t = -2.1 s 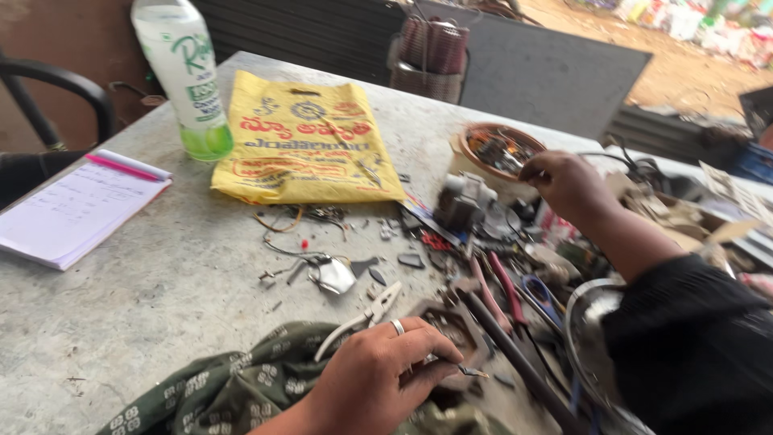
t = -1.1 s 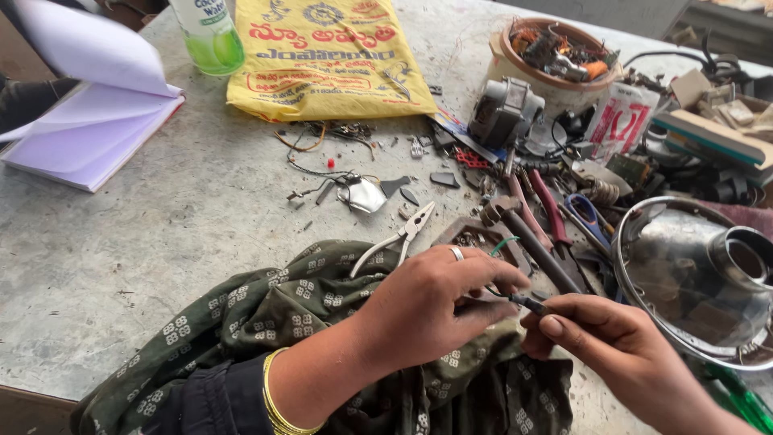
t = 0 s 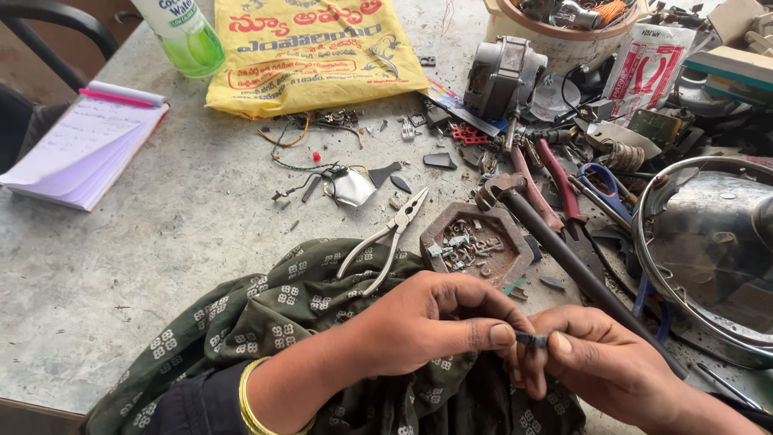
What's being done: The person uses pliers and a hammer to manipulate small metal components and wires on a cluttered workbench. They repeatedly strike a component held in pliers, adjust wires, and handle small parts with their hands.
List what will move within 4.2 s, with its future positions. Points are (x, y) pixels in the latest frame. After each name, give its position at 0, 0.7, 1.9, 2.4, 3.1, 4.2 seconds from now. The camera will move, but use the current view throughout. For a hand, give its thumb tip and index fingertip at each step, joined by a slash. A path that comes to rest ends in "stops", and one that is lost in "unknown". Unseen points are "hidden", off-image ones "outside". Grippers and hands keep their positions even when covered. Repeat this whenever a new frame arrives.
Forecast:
short green wire with terminal: (511, 290) hidden (500, 266) hidden hidden (522, 393)
small black connector sleeve: (533, 341) (514, 334) hidden hidden hidden (522, 352)
left hand: (508, 335)/(531, 330) (503, 348)/(494, 332) (508, 324)/(526, 300) (510, 343)/(522, 319) (514, 363)/(511, 352) (511, 348)/(503, 371)
right hand: (562, 336)/(525, 349) (539, 354)/(532, 327) (528, 322)/(512, 323) (532, 339)/(523, 315) (530, 377)/(535, 351) (524, 367)/(531, 337)

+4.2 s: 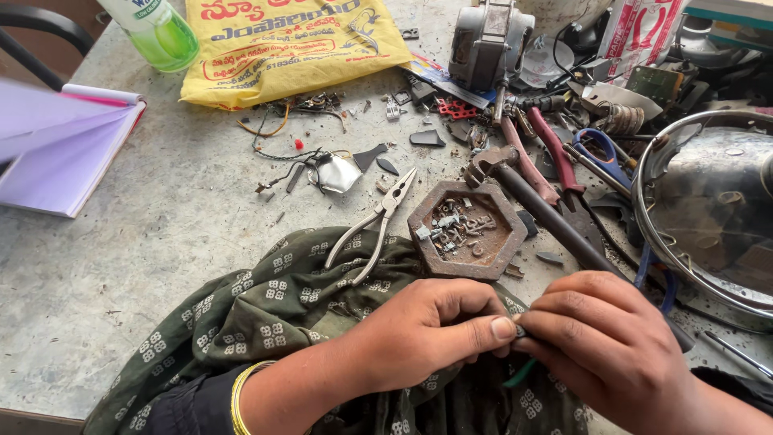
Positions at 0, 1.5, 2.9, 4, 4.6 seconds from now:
short green wire with terminal: (521, 373) (554, 413) (514, 330) (527, 283) (514, 330)
small black connector sleeve: (519, 331) (527, 359) hidden (557, 278) (557, 279)
left hand: (507, 328)/(501, 352) (513, 371)/(506, 363) (468, 355)/(458, 340) (478, 312)/(485, 323) (503, 339)/(498, 325)
right hand: (523, 346)/(528, 315) (539, 381)/(531, 371) (566, 353)/(562, 362) (565, 313)/(565, 258) (551, 353)/(535, 321)

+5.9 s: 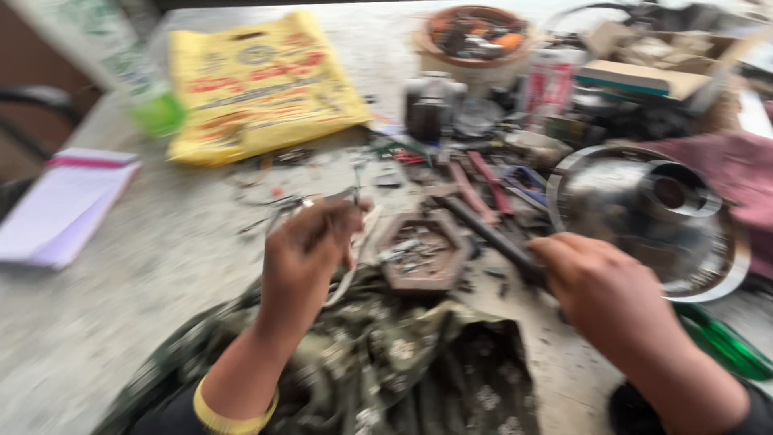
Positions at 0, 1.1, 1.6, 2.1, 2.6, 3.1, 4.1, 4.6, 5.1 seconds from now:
silver long-nose pliers: (362, 239) (362, 239) (362, 239) (353, 266) (451, 230) (462, 220) (520, 244) (522, 244) (530, 244)
short green wire with terminal: (358, 184) hidden (353, 207) (326, 162) (429, 192) (482, 185) (510, 228) (509, 236) (504, 239)
left hand: (351, 216)/(364, 213) (369, 259)/(364, 251) (355, 238)/(350, 233) (325, 180)/(340, 189) (405, 239)/(420, 244) (470, 234)/(493, 222) (465, 269)/(468, 270) (461, 272)/(468, 265) (462, 269)/(464, 276)
right hand: (548, 269)/(537, 247) (449, 297)/(430, 278) (406, 316)/(375, 297) (369, 280)/(354, 274) (493, 261)/(492, 256) (501, 259)/(462, 247) (561, 284)/(514, 261) (557, 281)/(510, 267) (555, 281)/(510, 270)

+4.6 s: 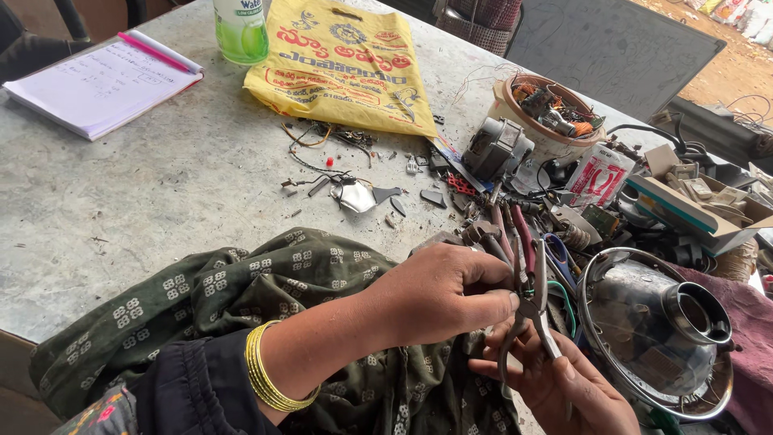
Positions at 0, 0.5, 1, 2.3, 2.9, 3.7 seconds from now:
silver long-nose pliers: (531, 307) (538, 310) (537, 308) (493, 314) (518, 304) (501, 303)
short green wire with terminal: (562, 292) (562, 293) (556, 300) (513, 305) hidden hidden
left hand: (505, 307)/(504, 303) (512, 305)/(502, 312) (516, 308)/(499, 311) (486, 313)/(480, 301) (409, 205)/(408, 187) (333, 166)/(326, 159)
right hand: (564, 353)/(519, 323) (560, 352)/(516, 326) (570, 342)/(511, 324) (502, 328)/(483, 357) (520, 312)/(479, 313) (507, 319)/(471, 336)

